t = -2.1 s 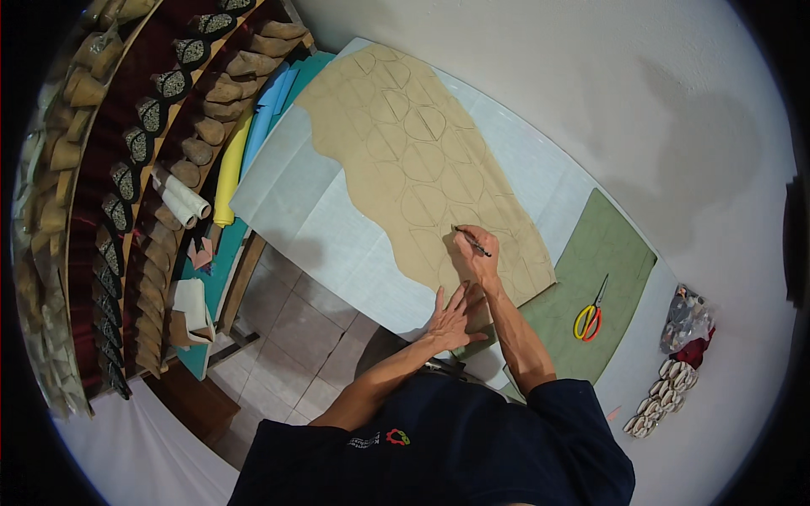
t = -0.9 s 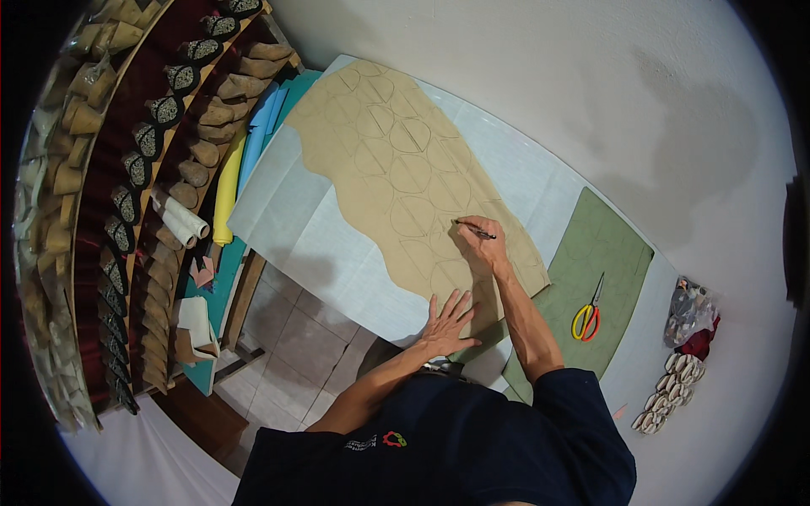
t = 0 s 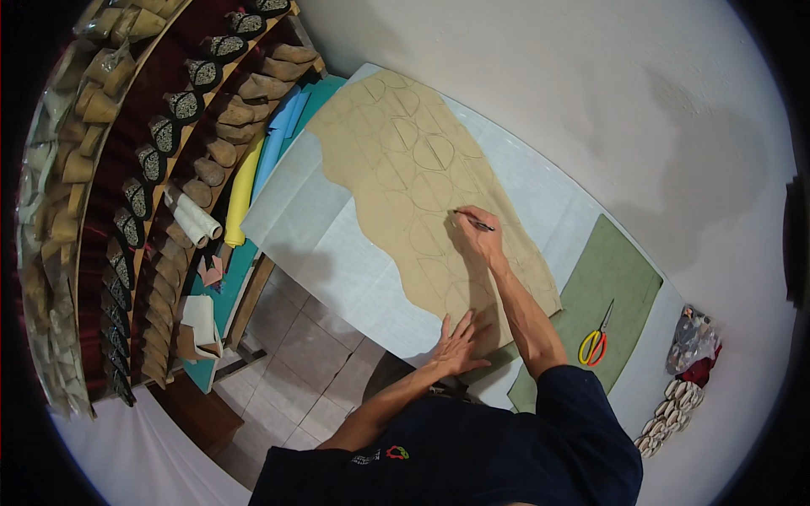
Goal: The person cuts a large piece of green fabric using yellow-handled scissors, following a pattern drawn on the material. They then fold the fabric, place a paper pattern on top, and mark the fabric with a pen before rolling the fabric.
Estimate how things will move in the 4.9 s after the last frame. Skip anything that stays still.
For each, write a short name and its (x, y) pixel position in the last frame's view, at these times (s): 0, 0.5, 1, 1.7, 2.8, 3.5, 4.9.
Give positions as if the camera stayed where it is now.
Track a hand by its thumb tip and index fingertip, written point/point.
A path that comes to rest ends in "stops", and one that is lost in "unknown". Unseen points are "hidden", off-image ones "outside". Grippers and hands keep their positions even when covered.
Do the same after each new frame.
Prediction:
tan and green fabric with wavy edge and oval tracings: (428, 196) (428, 196) (428, 196) (434, 206) (441, 225) (433, 211) (439, 215)
black and clear pen: (473, 220) (438, 196) (495, 242) (551, 317) (581, 317) (637, 370) (617, 365)
left hand: (489, 364)/(488, 327) (490, 365)/(491, 330) (488, 364)/(487, 325) (485, 359)/(500, 338) (481, 374)/(503, 355) (473, 359)/(484, 336) (470, 351)/(483, 335)
right hand: (462, 215)/(462, 211) (430, 196)/(432, 194) (485, 236)/(488, 234) (545, 303)/(546, 301) (562, 306)/(559, 304) (620, 371)/(614, 372) (608, 363)/(603, 368)

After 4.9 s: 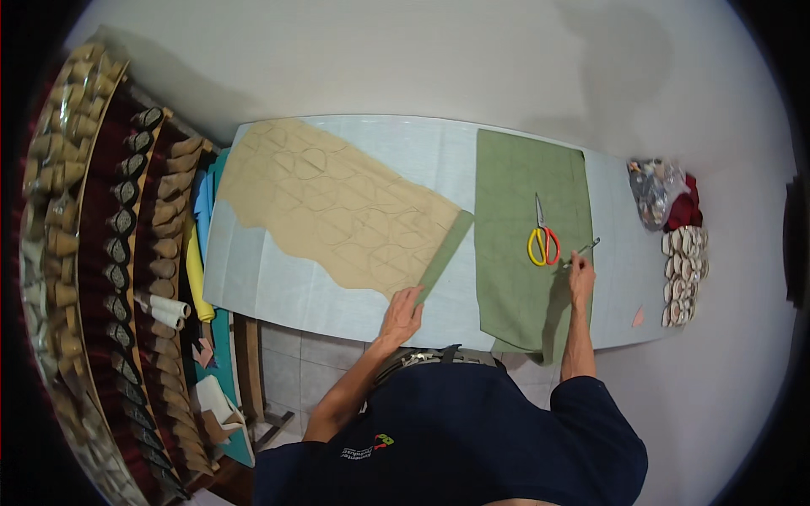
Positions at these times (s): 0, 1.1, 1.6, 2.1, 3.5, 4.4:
tan and green fabric with wavy edge and oval tracings: (342, 209) (324, 201) (308, 188) (293, 176) (314, 219) (376, 253)
black and clear pen: (583, 249) (595, 275) (595, 275) (595, 275) (595, 275) (600, 270)
left hand: (421, 306)/(423, 286) (419, 287)/(399, 267) (385, 234)/(369, 211) (329, 214)/(315, 194) (335, 273)/(325, 245) (372, 321)/(376, 299)
right hand: (573, 253)/(574, 262) (401, 259)/(395, 237) (430, 291)/(433, 273) (414, 293)/(423, 280) (469, 289)/(480, 282) (597, 275)/(600, 281)

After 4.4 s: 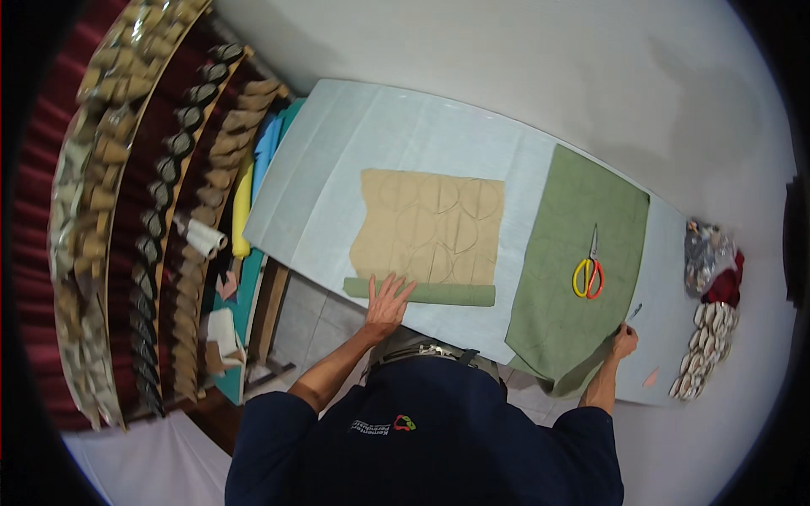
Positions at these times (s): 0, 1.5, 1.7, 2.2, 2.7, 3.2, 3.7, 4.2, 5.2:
tan and green fabric with wavy edge and oval tracings: (427, 238) (426, 230) (424, 226) (433, 234) (439, 230) (425, 230) (426, 227) (434, 224) (440, 220)
black and clear pen: (632, 318) (445, 196) (444, 185) (400, 208) (396, 227) (390, 254) (393, 247) (397, 239) (407, 223)
left hand: (404, 303)/(415, 282) (405, 301)/(402, 270) (405, 301)/(403, 265) (399, 309)/(404, 272) (397, 307)/(403, 275) (398, 312)/(405, 282) (398, 311)/(405, 280) (398, 310)/(404, 279) (407, 311)/(405, 272)
right hand: (627, 321)/(628, 328) (445, 195)/(451, 195) (441, 188)/(445, 185) (394, 211)/(398, 209) (392, 231)/(396, 227) (388, 260)/(393, 254) (391, 254)/(396, 249) (392, 247)/(399, 241) (403, 225)/(407, 220)

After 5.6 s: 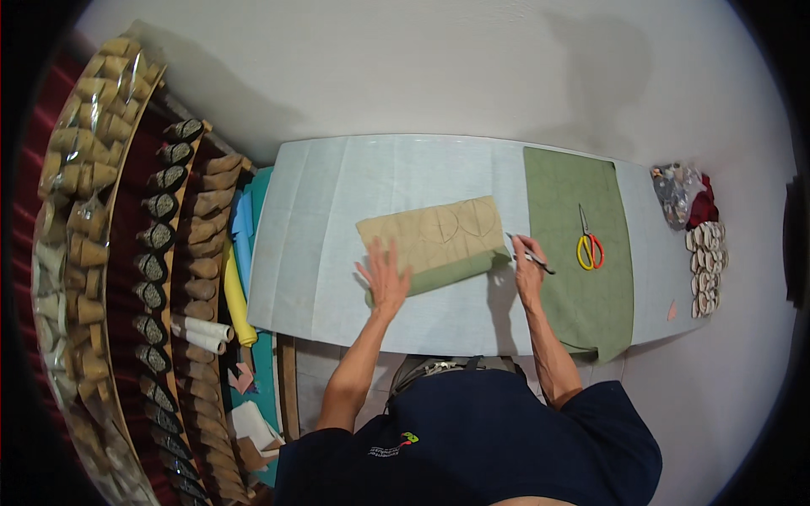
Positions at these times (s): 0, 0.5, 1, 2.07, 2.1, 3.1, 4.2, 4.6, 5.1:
tan and green fabric with wavy edge and oval tracings: (433, 247) (440, 227) (453, 236) (293, 376) (289, 372) (219, 295) (206, 306) stops
black and clear pen: (533, 257) (606, 297) (636, 279) hidden hidden hidden (643, 286) stops
left hand: (419, 271)/(394, 242) (436, 259)/(433, 228) (452, 245)/(436, 233) (302, 348)/(305, 339) (295, 346)/(297, 338) (212, 298)/(206, 307) (374, 359)/(359, 341) (459, 339)/(450, 325) (527, 330)/(510, 319)
right hand: (519, 241)/(516, 242) (590, 312)/(590, 308) (636, 287)/(639, 285) (349, 391)/(340, 358) (341, 389)/(331, 355) (289, 304)/(288, 283) (500, 333)/(503, 326) (581, 262)/(587, 254) (585, 260)/(593, 251)

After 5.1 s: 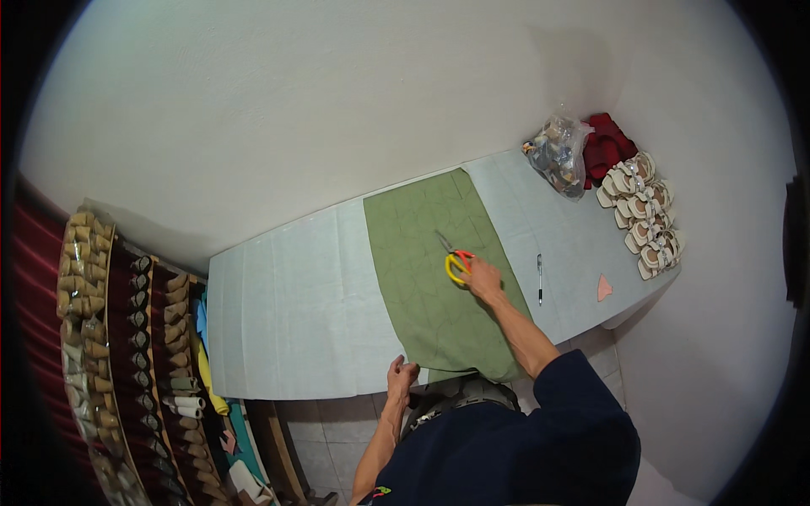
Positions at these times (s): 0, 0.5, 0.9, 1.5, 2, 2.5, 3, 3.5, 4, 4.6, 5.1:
yellow and red handled scissors: (456, 259) (586, 280) stops
long green fabric with tan backing: (439, 272) (451, 273) (450, 280) (450, 273) (396, 282) (394, 293) (409, 300) (410, 307) (414, 311) (427, 333) (433, 340)
left hand: (414, 362)/(404, 355) (418, 351)/(418, 352) (419, 352)/(419, 354) (409, 303)/(416, 304) (258, 227)/(279, 219) (358, 360)/(348, 356) (426, 391)/(412, 386) (438, 390)/(436, 384) (428, 409)/(434, 405) (455, 433)/(452, 426) (458, 453)/(451, 445)
right hand: (465, 277)/(475, 264) (581, 297)/(591, 292) (524, 323)/(537, 311) (525, 329)/(530, 321) (440, 183)/(440, 174) (499, 289)/(506, 281) (535, 365)/(540, 359) (534, 338)/(524, 335) (537, 344)/(540, 350) (546, 363)/(545, 363) (551, 371)/(550, 366)

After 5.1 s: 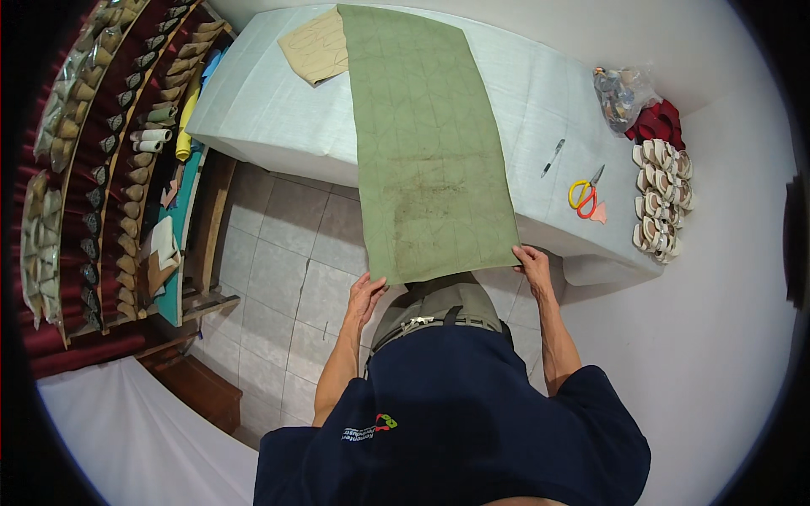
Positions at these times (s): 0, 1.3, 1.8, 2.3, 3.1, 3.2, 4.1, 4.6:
long green fabric with tan backing: (428, 145) (424, 138) (426, 134) (425, 125) (428, 115) (425, 116) (423, 113) (425, 106)
left hand: (383, 279)/(380, 269) (375, 284)/(363, 284) (371, 277)/(365, 271) (364, 270)/(359, 266) (422, 249)/(425, 236) (424, 240)/(424, 226) (425, 234)/(425, 215) (429, 227)/(425, 213)
right hand: (515, 248)/(515, 247) (514, 254)/(515, 263) (512, 236)/(517, 232) (444, 255)/(444, 250) (452, 244)/(449, 221) (455, 245)/(452, 226) (445, 232)/(453, 216) (448, 227)/(444, 211)

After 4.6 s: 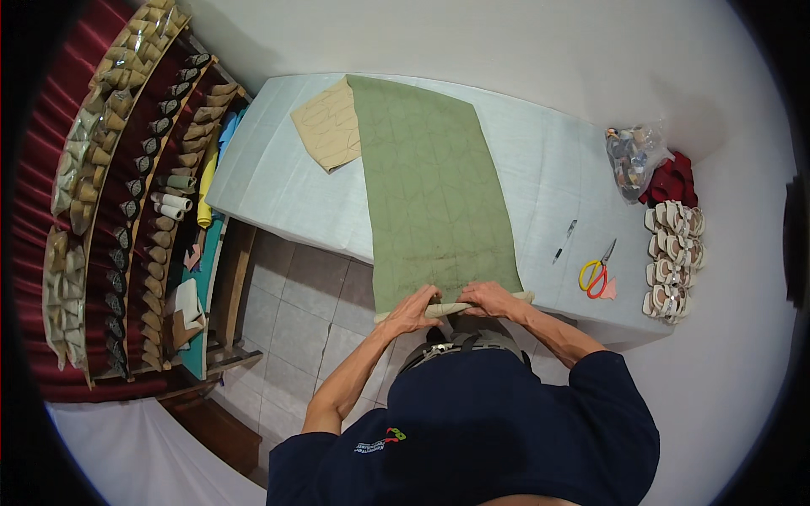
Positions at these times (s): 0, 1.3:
long green fabric with tan backing: (437, 196) (429, 177)
left hand: (442, 319)/(438, 304) (427, 296)/(425, 287)
right hand: (461, 318)/(457, 301) (466, 291)/(465, 277)

